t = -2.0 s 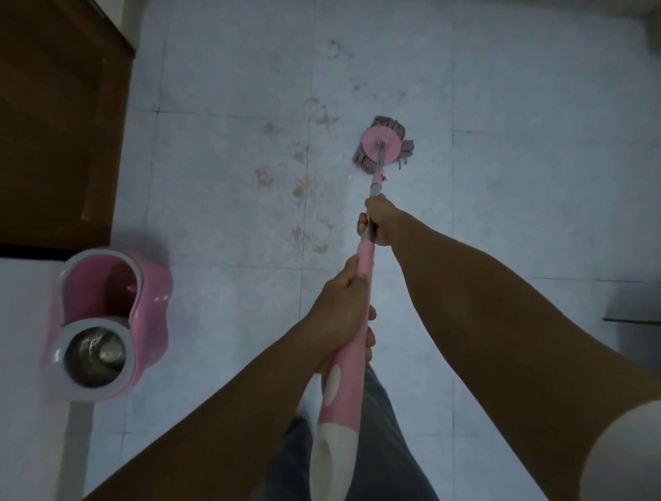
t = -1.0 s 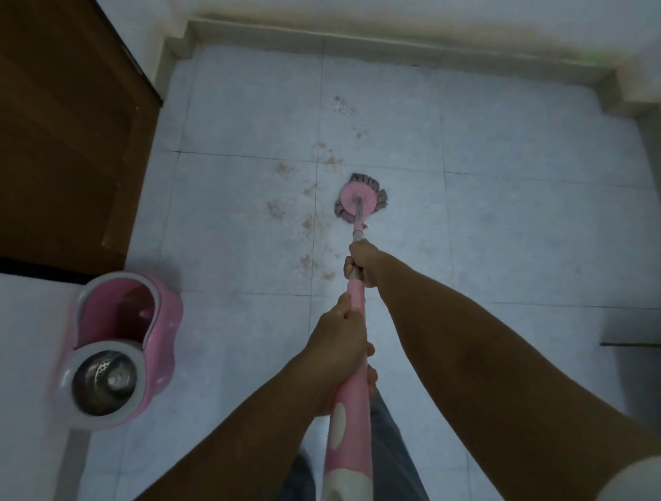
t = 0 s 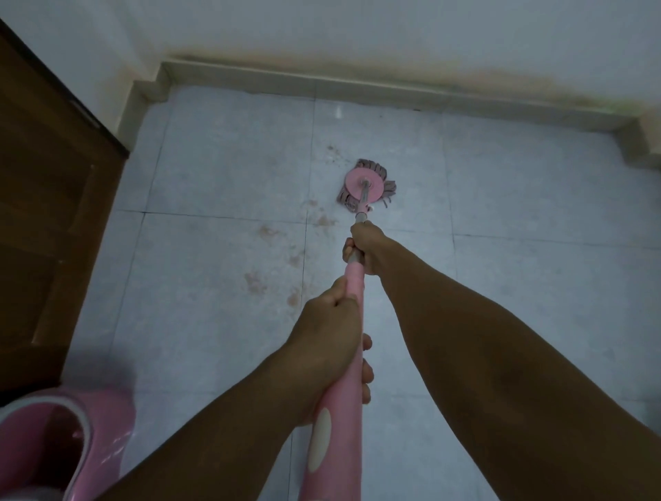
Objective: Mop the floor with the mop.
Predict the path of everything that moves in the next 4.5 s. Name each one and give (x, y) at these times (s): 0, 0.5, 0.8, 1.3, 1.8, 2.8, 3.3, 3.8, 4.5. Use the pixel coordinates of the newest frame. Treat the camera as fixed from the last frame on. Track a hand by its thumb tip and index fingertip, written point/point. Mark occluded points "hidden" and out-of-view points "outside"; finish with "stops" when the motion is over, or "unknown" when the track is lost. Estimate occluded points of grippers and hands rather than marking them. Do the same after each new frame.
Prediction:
pink spin mop: (356, 260) (328, 217) (315, 275) outside (291, 297) (200, 355) outside (247, 443) outside
left hand: (352, 282)/(359, 303) (318, 226)/(328, 236) (304, 304)/(319, 337) outside (262, 343)/(273, 357) (137, 439)/(167, 453) outside outside outside
right hand: (356, 229)/(354, 226) (327, 198)/(325, 190) (314, 249)/(304, 247) (248, 437)/(249, 410) (301, 265)/(303, 252) (226, 306)/(214, 307) outside (265, 372)/(256, 374) outside

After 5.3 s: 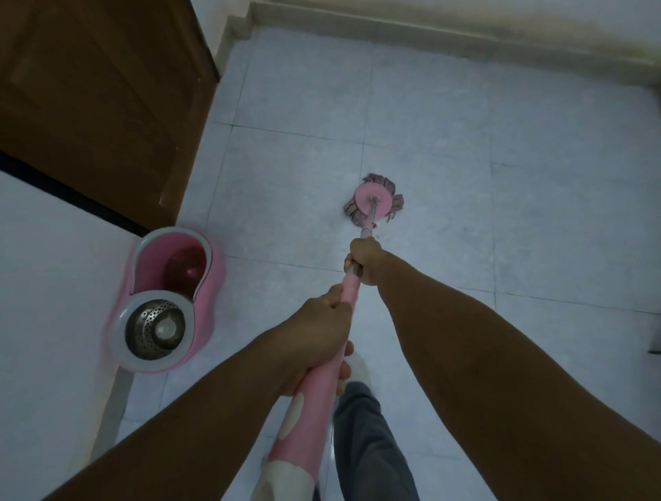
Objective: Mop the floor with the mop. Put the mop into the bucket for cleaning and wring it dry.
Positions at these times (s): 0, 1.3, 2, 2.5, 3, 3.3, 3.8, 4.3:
pink spin mop: (353, 273) (379, 433) (482, 261) (393, 316) (122, 364) outside outside hidden
left hand: (350, 292)/(347, 317) outside (503, 270)/(489, 280) (390, 341)/(386, 354) outside unknown
right hand: (357, 254)/(358, 242) (374, 367)/(372, 385) (473, 235)/(464, 239) (398, 290)/(404, 269) (198, 321)/(215, 297) (104, 315)/(140, 240) (61, 210)/(93, 211) outside

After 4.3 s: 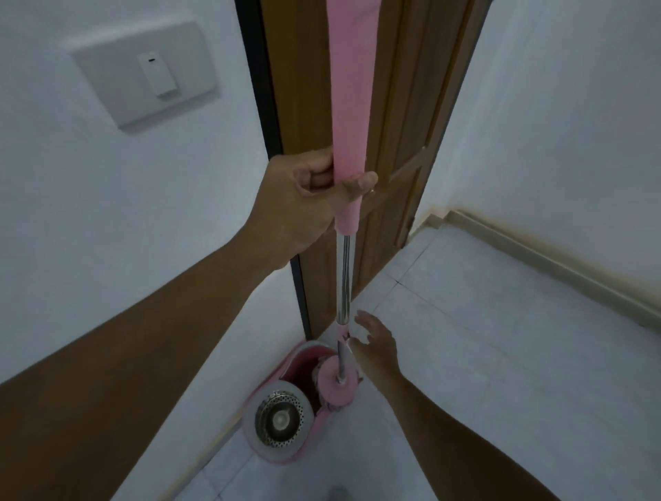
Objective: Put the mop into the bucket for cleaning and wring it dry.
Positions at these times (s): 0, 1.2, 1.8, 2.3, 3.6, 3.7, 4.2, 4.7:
pink spin mop: (345, 279) (285, 301) (282, 310) (278, 293) (282, 300) (286, 305) (267, 320) (253, 338)
left hand: (363, 180)/(350, 157) (288, 271)/(281, 244) (280, 279)/(275, 250) (279, 234)/(265, 202) (284, 250)/(277, 226) (287, 264)/(279, 239) (268, 267)/(263, 233) (247, 278)/(247, 233)
right hand: (351, 340)/(355, 314) (283, 309)/(288, 308) (279, 319)/(288, 323) (281, 296)/(284, 289) (287, 302)/(284, 290) (285, 310)/(286, 297) (271, 321)/(273, 306) (265, 331)/(262, 316)

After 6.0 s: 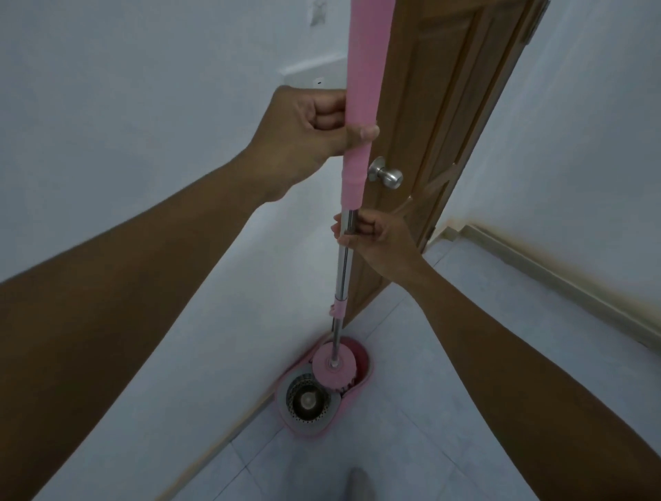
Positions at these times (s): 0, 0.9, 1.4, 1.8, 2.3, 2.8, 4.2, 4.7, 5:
pink spin mop: (345, 253) (297, 300) (299, 307) (300, 303) (300, 322) (322, 334) (294, 310) (302, 313) (309, 346)
left hand: (368, 131)/(362, 101) (302, 220)/(297, 193) (305, 260)/(305, 230) (307, 250)/(310, 227) (301, 289)/(302, 270) (334, 309)/(332, 291) (300, 262)/(304, 244) (313, 271)/(314, 258) (314, 333)/(316, 329)
right hand: (343, 240)/(342, 220) (297, 294)/(298, 276) (293, 308)/(296, 297) (302, 310)/(300, 300) (303, 331)/(297, 324) (314, 340)/(314, 331) (295, 312)/(294, 298) (303, 317)/(302, 311) (304, 356)/(304, 357)

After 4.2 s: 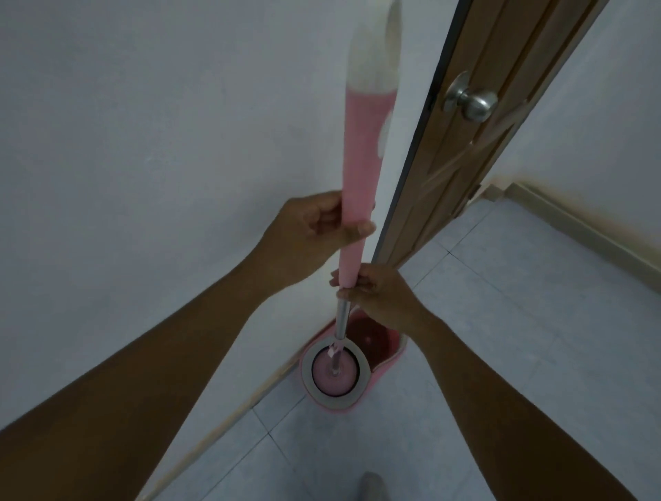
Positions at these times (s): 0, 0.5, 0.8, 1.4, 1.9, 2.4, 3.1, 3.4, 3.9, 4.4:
pink spin mop: (346, 294) (353, 298) (356, 335) (369, 274) (344, 319) (349, 311) (353, 290) (352, 285) (368, 294) (362, 276)
left hand: (369, 229)/(368, 200) (380, 242)/(379, 222) (368, 324)/(368, 316) (404, 195)/(404, 157) (352, 302)/(354, 290) (357, 287)/(361, 252) (386, 231)/(366, 186) (388, 220)/(366, 174) (424, 238)/(403, 197) (410, 211)/(387, 178)
right hand: (340, 294)/(337, 274) (348, 299)/(346, 290) (346, 344)/(345, 344) (362, 268)/(359, 242) (338, 325)/(335, 317) (347, 313)/(345, 295) (340, 363)/(335, 357) (342, 365)/(337, 359) (356, 358)/(354, 344) (348, 300)/(351, 277)

